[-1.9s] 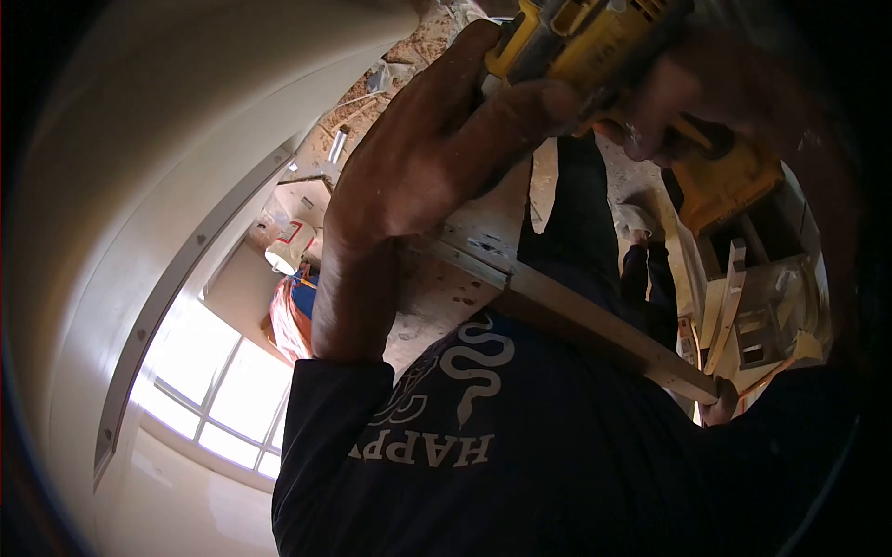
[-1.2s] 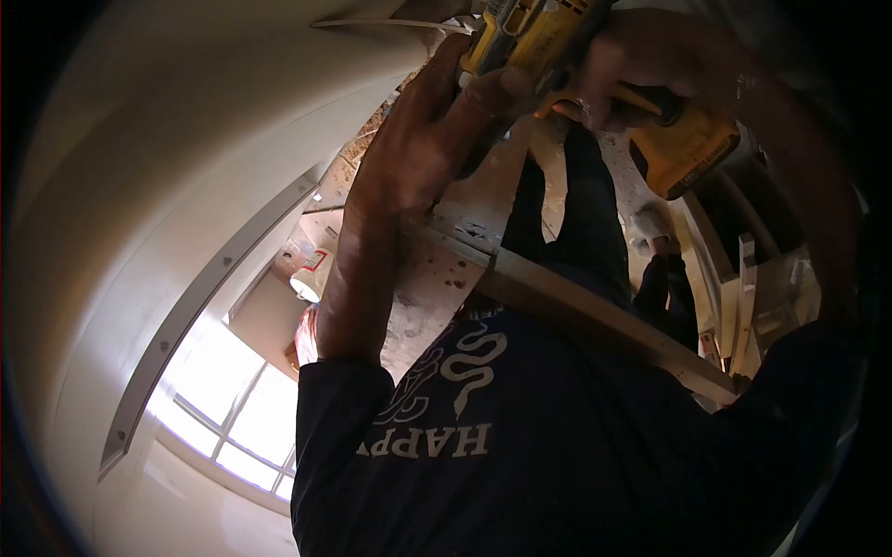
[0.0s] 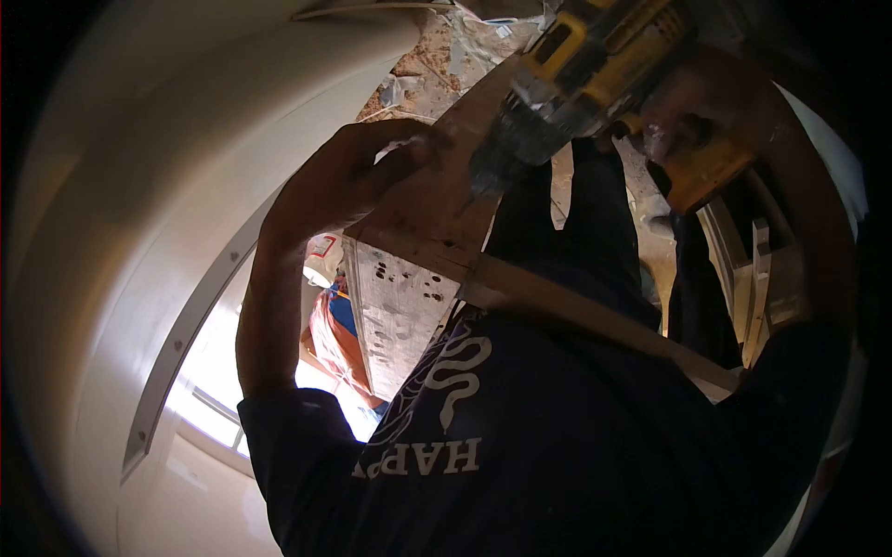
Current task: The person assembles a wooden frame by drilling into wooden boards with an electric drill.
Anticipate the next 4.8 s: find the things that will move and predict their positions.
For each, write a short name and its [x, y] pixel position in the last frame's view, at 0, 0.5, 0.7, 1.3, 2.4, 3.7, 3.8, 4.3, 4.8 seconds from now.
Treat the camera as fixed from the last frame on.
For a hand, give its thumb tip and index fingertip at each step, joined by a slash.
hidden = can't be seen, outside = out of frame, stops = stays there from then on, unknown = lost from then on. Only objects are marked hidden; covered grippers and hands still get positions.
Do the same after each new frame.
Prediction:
yellow cordless drill: [599, 77] [565, 79] [561, 74] [568, 72] [557, 60] [546, 61] [552, 55] [559, 54] [565, 56]
left hand: [432, 154]/[438, 146] [533, 139]/[517, 80] [541, 126]/[522, 81] [535, 125]/[525, 80] [529, 182]/[467, 12] [540, 131]/[490, 24] [548, 122]/[493, 20] [550, 97]/[482, 26] [538, 96]/[496, 52]
right hand: [674, 130]/[656, 107] [623, 149]/[605, 123] [614, 147]/[594, 121] [597, 140]/[577, 114] [590, 142]/[577, 120] [620, 170]/[609, 143] [623, 174]/[614, 145] [658, 146]/[643, 127] [653, 144]/[642, 127]

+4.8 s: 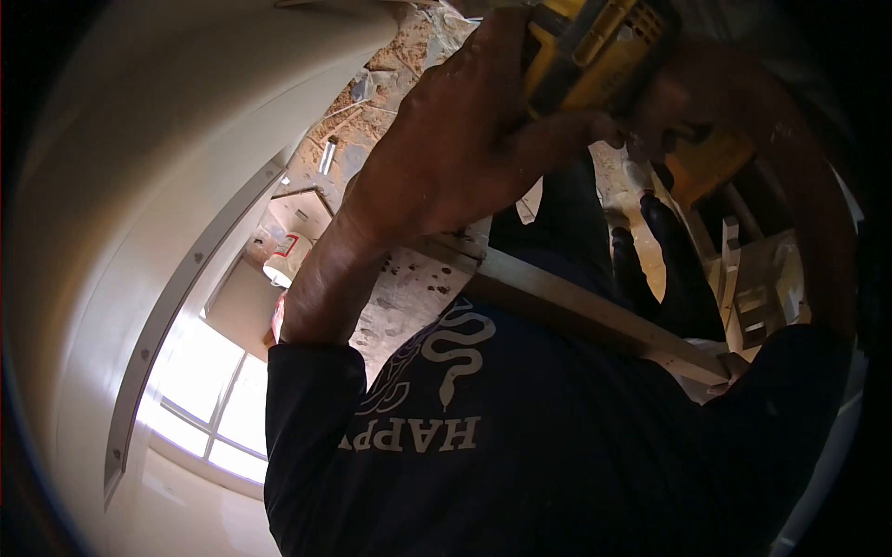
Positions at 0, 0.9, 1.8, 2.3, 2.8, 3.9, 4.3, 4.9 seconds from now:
yellow cordless drill: [599, 63] [600, 70] [789, 314] [656, 489] [553, 541] outside outside [415, 554]
wooden frame with protruding leg: [429, 267] [429, 267] [393, 311] [336, 368] [393, 386] [399, 429] [421, 470] [459, 510]
left hand: [619, 100]/[546, 49] [455, 236]/[467, 199] [457, 229]/[424, 168] [312, 363]/[280, 331] [346, 395]/[314, 392] [346, 493]/[299, 468] [388, 514]/[343, 518] [479, 512]/[468, 510]
right hand: [659, 147]/[648, 132] [654, 149]/[645, 126] [749, 336]/[753, 246] [625, 468]/[642, 415] [550, 528]/[515, 493] outside outside [420, 554]/[416, 547]

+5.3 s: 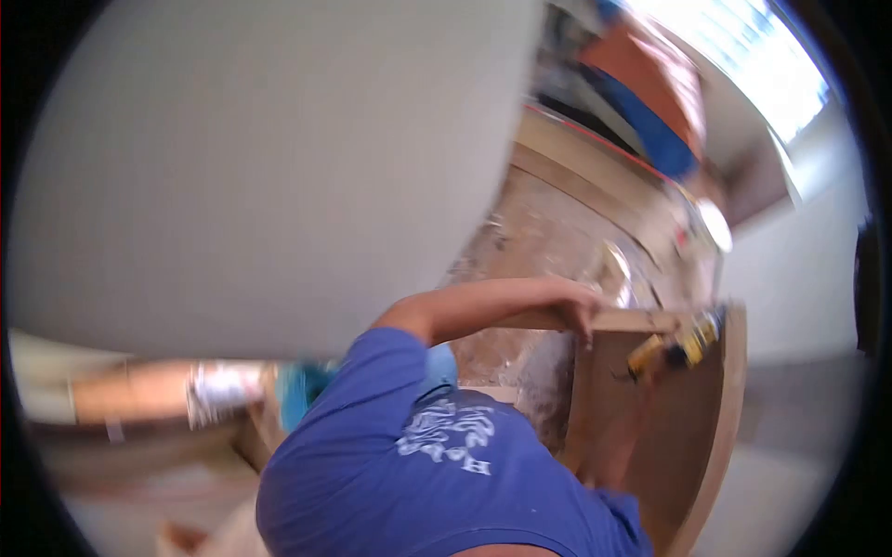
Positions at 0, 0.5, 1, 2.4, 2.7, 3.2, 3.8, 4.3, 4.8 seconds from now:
yellow cordless drill: [679, 345] [691, 331] [689, 328] [595, 325] [593, 326] [665, 359] [688, 351] [687, 356] [710, 334]
wooden frame with protruding leg: [669, 425] [669, 450] [645, 460] [665, 409] [665, 409] [682, 399] [681, 402] [679, 406] [675, 408]
left hand: [585, 347]/[605, 330] [611, 348]/[620, 332] [615, 347]/[613, 336] [640, 289]/[651, 295] [669, 309]/[707, 304] [671, 312]/[710, 318] [676, 312]/[714, 323] [674, 312]/[710, 327] [671, 314]/[707, 329]
right hand: [675, 328]/[682, 329] [676, 318]/[694, 333] [681, 322]/[693, 336] [599, 328]/[612, 334] [599, 330]/[612, 335] [653, 339]/[661, 351] [679, 328]/[682, 344] [676, 330]/[683, 353] [702, 329]/[722, 345]

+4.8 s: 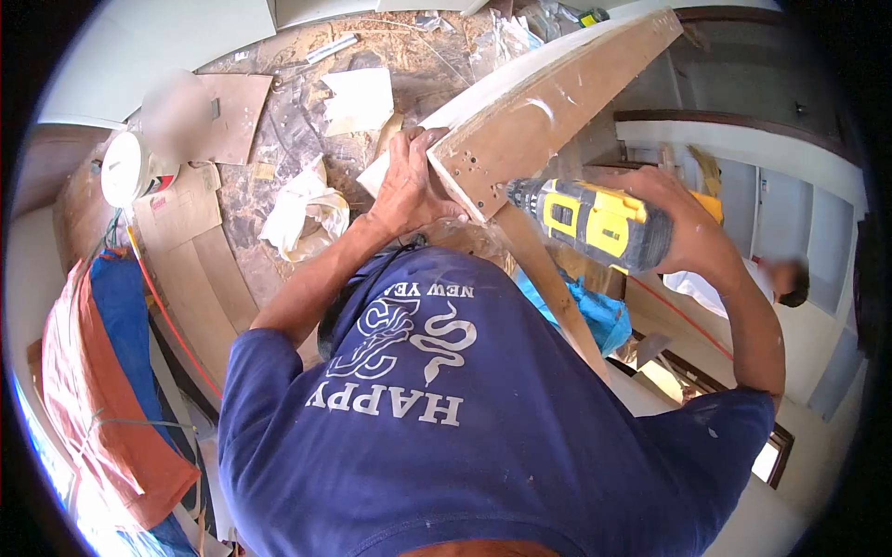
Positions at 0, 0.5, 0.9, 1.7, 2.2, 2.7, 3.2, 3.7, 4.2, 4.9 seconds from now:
yellow cordless drill: [605, 223] [606, 199] [621, 216] [630, 217] [634, 209] [634, 211] [632, 209] [634, 187] [600, 166] [593, 165]
wooden frame with protruding leg: [544, 111] [537, 102] [530, 106] [528, 108] [534, 101] [551, 100] [559, 96] [558, 96] [550, 87] [536, 83]
left hand: [461, 214]/[436, 129] [465, 213]/[448, 131] [464, 215]/[449, 132] [467, 217]/[445, 130] [463, 218]/[459, 128] [496, 194]/[514, 167] [496, 192]/[508, 177] [429, 94]/[446, 82] [444, 101]/[461, 98] [444, 94]/[464, 90]
right hand: [628, 265]/[612, 188] [603, 237]/[592, 202] [608, 257]/[596, 238] [615, 256]/[605, 236] [623, 257]/[613, 237] [627, 260]/[617, 236] [634, 258]/[625, 213] [626, 245]/[618, 205] [598, 230]/[580, 200] [586, 213]/[578, 189]

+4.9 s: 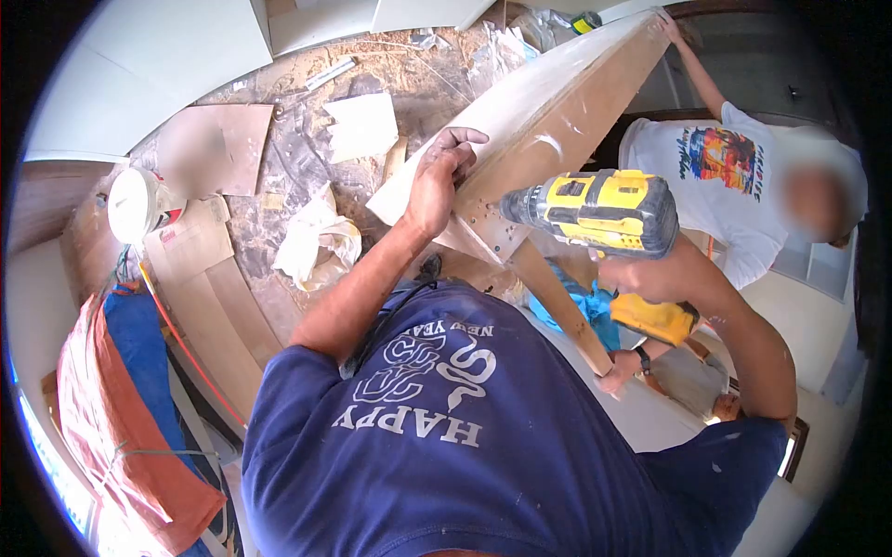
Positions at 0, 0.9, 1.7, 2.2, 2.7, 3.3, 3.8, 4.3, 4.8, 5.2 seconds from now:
yellow cordless drill: [610, 219] [609, 232] [618, 239] [626, 225] [626, 233] [630, 222] [667, 287] [598, 408] [544, 495] [508, 534]
wooden frame with protruding leg: [551, 125] [542, 135] [545, 137] [547, 128] [550, 126] [531, 130] stops
left hand: [465, 148]/[483, 141] [457, 154]/[477, 143] [460, 157]/[479, 154] [466, 164]/[484, 160] [477, 203]/[492, 179] [485, 220]/[505, 191] [485, 212]/[500, 194] [513, 204]/[497, 199] [353, 257]/[354, 264] [346, 293]/[352, 291]
right hand: [604, 265]/[597, 242] [586, 277]/[576, 267] [599, 294]/[593, 282] [618, 282]/[613, 278] [618, 272]/[606, 246] [620, 275]/[604, 236] [650, 327]/[645, 315] [569, 421]/[577, 394] [516, 480]/[527, 472] [500, 520]/[512, 516]

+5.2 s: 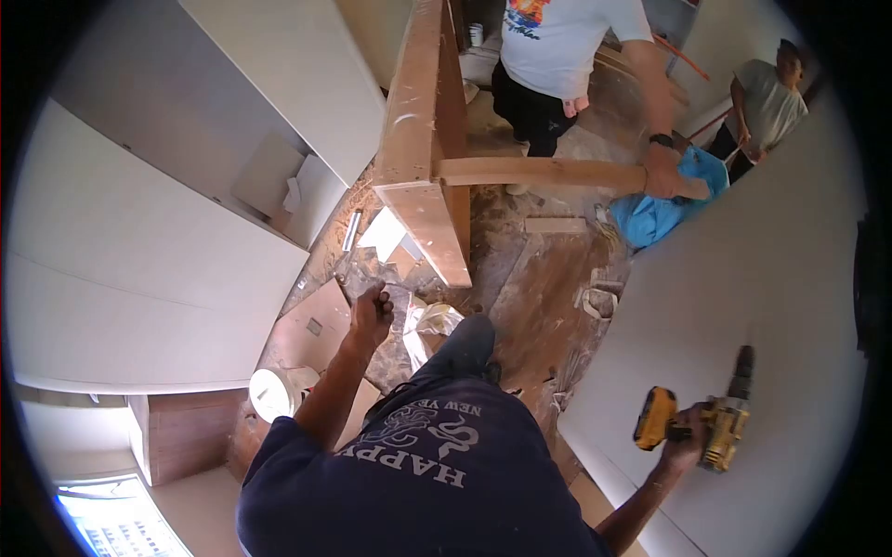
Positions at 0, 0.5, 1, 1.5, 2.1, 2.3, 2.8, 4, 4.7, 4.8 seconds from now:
yellow cordless drill: [715, 425] [566, 404] [426, 290] [421, 282] [425, 285] [430, 281] [424, 281] [433, 286] stops
left hand: [378, 286]/[383, 284] [495, 286]/[493, 304] [415, 231]/[425, 230] [423, 225]/[429, 223] [423, 226]/[426, 225] [430, 226]/[431, 225] [436, 229]/[430, 234] [441, 245]/[438, 250] stops
right hand: [692, 413]/[705, 399] [539, 402]/[549, 390] [407, 299]/[412, 287] [401, 285]/[404, 278] [405, 284]/[405, 278] [403, 281]/[402, 278] [395, 280]/[399, 267] [399, 280]/[405, 271] [400, 285]/[405, 276] [402, 287]/[408, 278]

